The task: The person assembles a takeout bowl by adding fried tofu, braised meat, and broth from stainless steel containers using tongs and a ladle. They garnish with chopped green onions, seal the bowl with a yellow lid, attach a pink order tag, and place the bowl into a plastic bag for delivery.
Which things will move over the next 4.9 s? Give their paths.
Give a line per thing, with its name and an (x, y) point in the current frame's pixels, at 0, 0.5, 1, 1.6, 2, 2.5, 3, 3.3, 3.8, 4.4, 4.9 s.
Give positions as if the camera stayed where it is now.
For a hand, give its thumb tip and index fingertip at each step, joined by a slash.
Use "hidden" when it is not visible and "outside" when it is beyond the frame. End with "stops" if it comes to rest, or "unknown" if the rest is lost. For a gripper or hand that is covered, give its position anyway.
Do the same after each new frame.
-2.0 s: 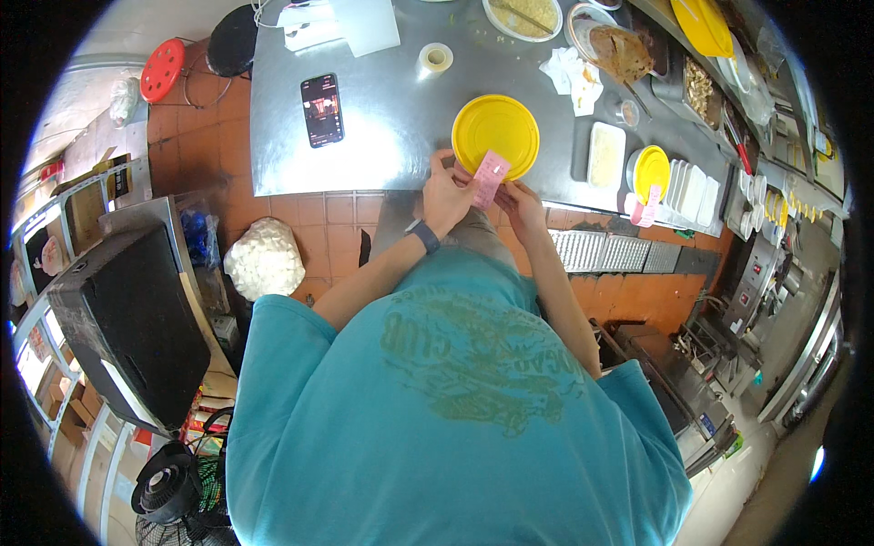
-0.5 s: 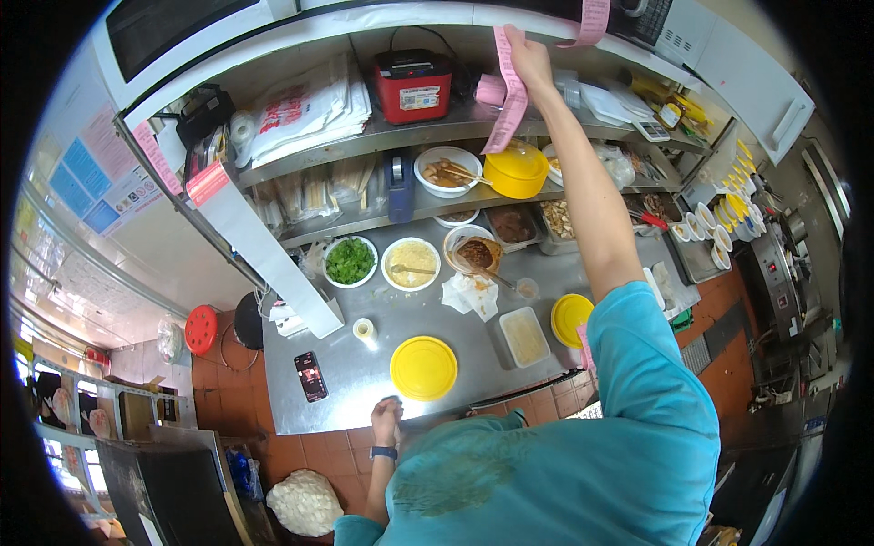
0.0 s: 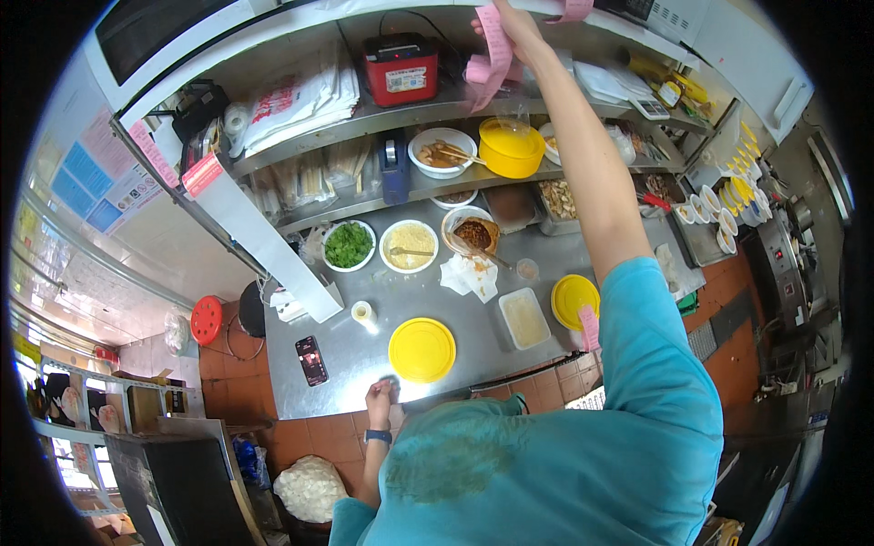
takeout bowl with yellow lid: (422, 349) (422, 349) (422, 349) (422, 349) (422, 349) (422, 349) (420, 353) (433, 344) (450, 338) (452, 340) (452, 346)
roll of plastic wrap: (362, 313) (361, 312) (361, 326) (428, 320) (449, 333) (468, 327) (466, 346) (449, 382) (455, 381) (434, 373) (423, 373)
left hand: (387, 383)/(388, 381) (368, 319)/(352, 303) (373, 333)/(356, 315) (429, 340)/(411, 309) (431, 334)/(435, 305) (408, 318)/(410, 316) (418, 317)/(417, 321) (405, 348)/(414, 347) (458, 375)/(454, 368) (440, 371)/(445, 366) (435, 369)/(438, 365)
right hand: outside/(475, 16) (492, 166)/(486, 164) (418, 321)/(427, 320) (423, 327)/(422, 300) (462, 357)/(434, 295) (461, 348)/(465, 308) (457, 359)/(472, 331) (450, 376)/(450, 373) (450, 361)/(468, 333) (446, 356)/(430, 315) (434, 359)/(446, 313)

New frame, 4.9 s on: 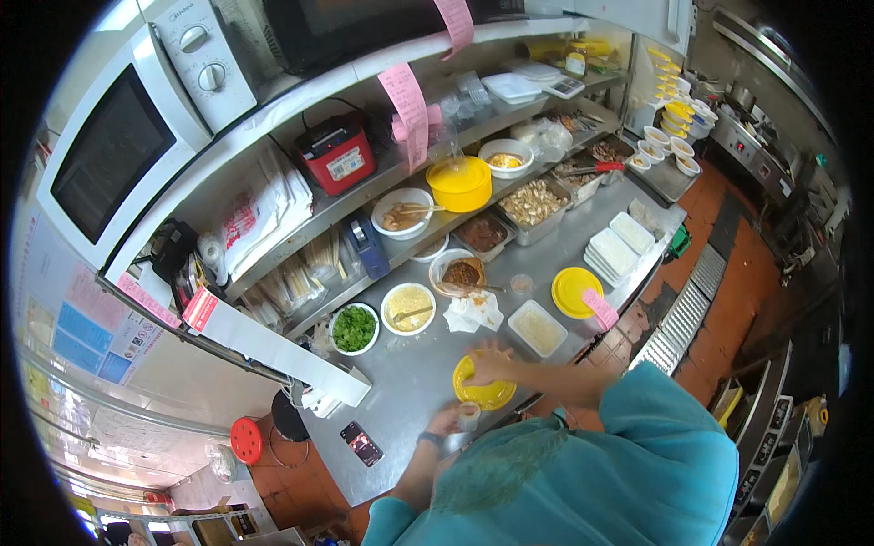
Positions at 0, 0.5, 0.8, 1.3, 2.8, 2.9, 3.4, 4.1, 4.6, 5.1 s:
takeout bowl with yellow lid: (483, 381) (482, 383) (492, 376) (481, 375) (482, 358) (481, 359) (481, 355) stops
roll of plastic wrap: (467, 415) (464, 418) (493, 415) (473, 416) (401, 382) stops
white plastic bag with red print: hidden hidden hidden hidden hidden hidden (257, 204) (433, 404) (464, 423) (452, 414)
left hand: (476, 407)/(477, 402) (471, 412)/(473, 407) (493, 407)/(496, 402) (481, 408)/(480, 402) (382, 370)/(372, 370) (318, 318)/(313, 318) (242, 188)/(233, 193) (429, 416)/(429, 412) (450, 432)/(456, 428) (440, 417)/(435, 404)
right hand: (472, 398)/(465, 354) (480, 404)/(459, 366) (500, 392)/(516, 368) (499, 390)/(510, 369) (506, 374)/(512, 367) (507, 378)/(511, 373) (523, 377)/(525, 376) (475, 385)/(466, 376) (483, 429)/(475, 421) (503, 370)/(503, 373)

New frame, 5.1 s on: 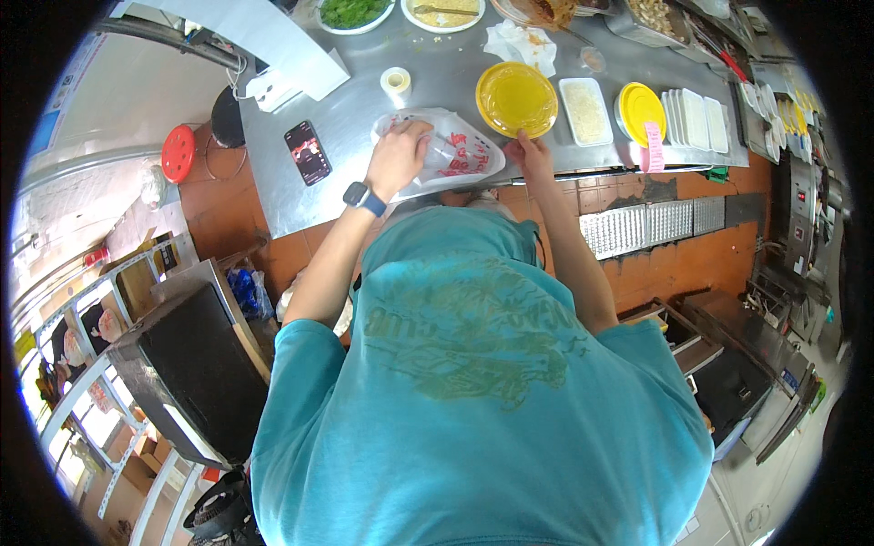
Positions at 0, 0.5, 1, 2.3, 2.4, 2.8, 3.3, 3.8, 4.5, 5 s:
takeout bowl with yellow lid: (516, 100) (529, 116) (425, 140) (433, 143) (433, 143) (433, 143) (433, 143) hidden hidden hidden
white plastic bag with red print: (444, 150) (442, 149) (423, 145) (447, 144) (444, 144) (442, 144) (444, 152) (434, 148) (425, 143) (425, 143)
clear rectangular box of noodles: (584, 111) (584, 111) (584, 111) (581, 104) (583, 109) (577, 122) (433, 139) (426, 143) stops
left hand: (426, 147)/(428, 128) (411, 174)/(412, 171) (411, 188)/(410, 184) (384, 127)/(393, 114) (376, 124)/(383, 114) (419, 197)/(430, 172) (418, 210)/(425, 200) outside outside outside
right hand: (521, 130)/(517, 133) (567, 146)/(562, 134) (460, 162)/(456, 148) (564, 111)/(584, 102) (583, 122)/(611, 124) (594, 142)/(599, 139) (458, 158)/(465, 133) (473, 139)/(475, 132) (461, 137)/(458, 130) (452, 144)/(450, 135)

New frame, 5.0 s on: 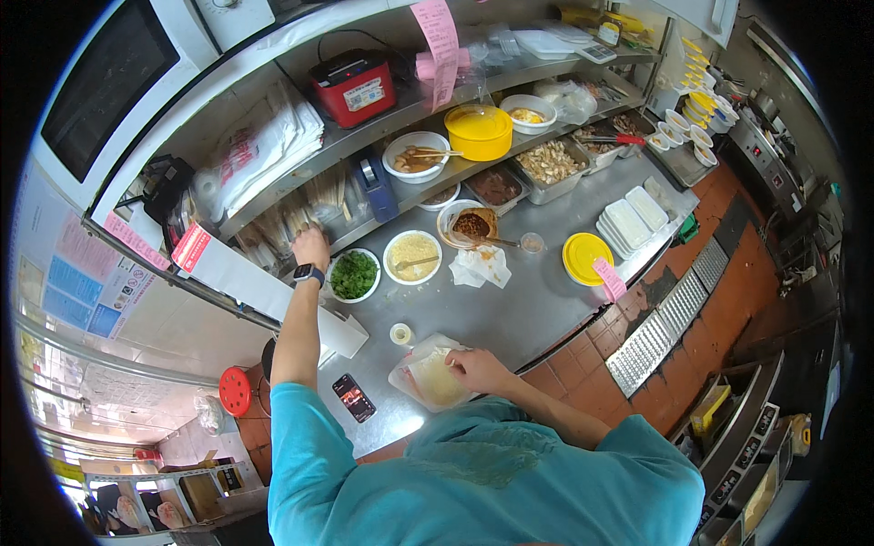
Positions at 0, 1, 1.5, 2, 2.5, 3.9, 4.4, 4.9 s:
wrapped utensil packet: hidden (471, 387) (444, 379) (446, 373) (446, 373) hidden hidden hidden
red sealing sticker: hidden hidden hidden hidden hidden (197, 236) (197, 242) (300, 242)
long white sticker backing strip: (249, 283) (249, 283) (249, 283) (249, 283) (249, 283) (249, 283) (270, 305) (296, 318)
left hand: (323, 234)/(316, 234) (488, 416)/(491, 405) (447, 424)/(444, 416) (405, 366)/(410, 368) (416, 370)/(426, 370) (405, 317)/(408, 314) (204, 260)/(201, 256) (217, 291)/(216, 290)
right hand: (452, 368)/(449, 361) (470, 371)/(454, 351) (443, 379)/(434, 356) (459, 336)/(452, 331) (472, 342)/(460, 339) (384, 293)/(395, 291) (197, 257)/(189, 251) (293, 264)/(283, 250)

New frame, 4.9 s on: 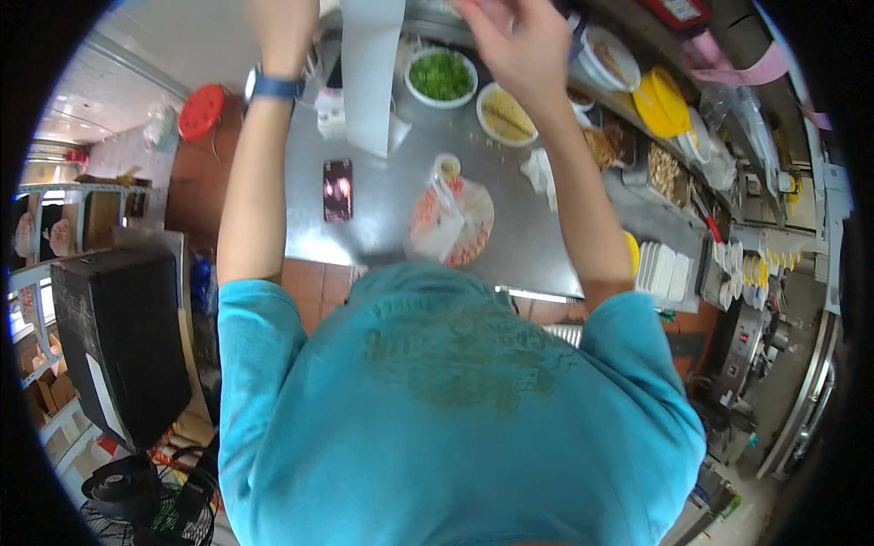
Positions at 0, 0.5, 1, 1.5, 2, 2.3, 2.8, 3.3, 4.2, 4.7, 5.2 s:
pink order ticket: (751, 71) (751, 71) (751, 71) (751, 71) (717, 78) (507, 243) (396, 254) (189, 283) (63, 243) hidden hidden
white plastic bag with red print: (451, 220) (461, 223) (454, 231) (454, 225) (458, 221) (448, 229) (304, 290) (133, 314) (65, 224) (76, 199) hidden
red sealing sticker: (481, 7) (474, 236) (455, 194) (440, 191) (434, 188) (420, 207) hidden hidden hidden hidden hidden
long white sticker backing strip: (370, 68) (381, 84) (381, 84) (381, 84) (381, 84) (381, 84) (381, 84) (381, 84) hidden hidden hidden
left hand: outside (471, 207)/(463, 193) (445, 205)/(446, 196) (431, 209)/(432, 209) (438, 205)/(431, 205) (429, 210)/(428, 215) (304, 259)/(301, 249) (123, 274)/(124, 268) (89, 296)/(89, 300) (224, 264)/(232, 258) (230, 288)/(233, 286)
right hand: (468, 17)/outside (488, 235)/(493, 230) (462, 204)/(462, 196) (561, 125)/(563, 118) (761, 88)/(751, 81) (506, 220)/(502, 233) (340, 248)/(361, 241) (151, 280)/(137, 264) (59, 216)/(62, 208) (74, 204)/(77, 201) (145, 178)/(148, 174)

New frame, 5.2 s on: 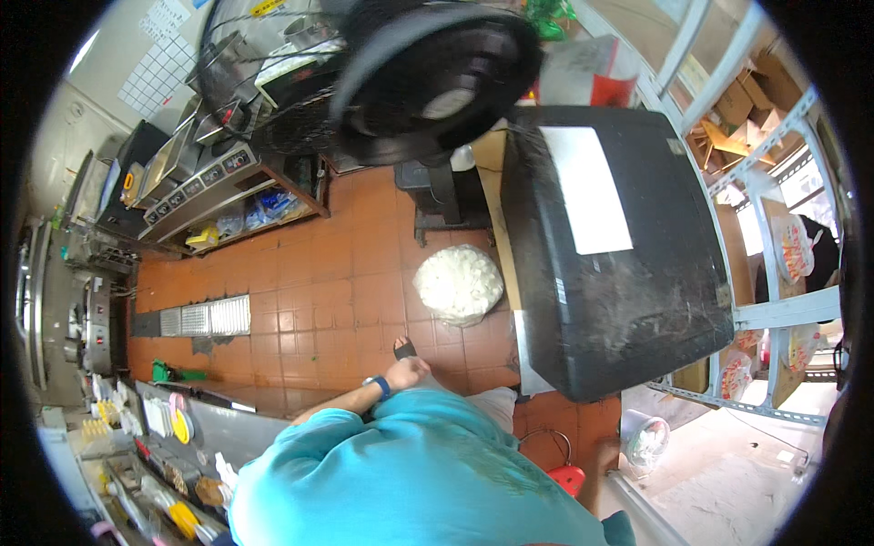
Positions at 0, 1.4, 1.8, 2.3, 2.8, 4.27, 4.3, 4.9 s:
white microwave door: (294, 83) (294, 83) (277, 106) (270, 116) (271, 116) hidden hidden hidden
clear rectangular box of noodles: hidden hidden hidden hidden (320, 89) (181, 274) (179, 287) (165, 390)
left hand: (424, 371)/(426, 369) (255, 168)/(257, 167) (276, 122)/(275, 102) (262, 138)/(266, 118) (261, 140)/(267, 119) (167, 288)/(178, 291) (164, 307)/(176, 309) (159, 410)/(174, 410)
right hand: (609, 431)/(607, 434) (348, 84)/(366, 79) (335, 115)/(338, 113) (322, 82)/(324, 87) (316, 86)/(325, 92) (183, 250)/(192, 256) (179, 267)/(189, 274) (159, 380)/(172, 383)

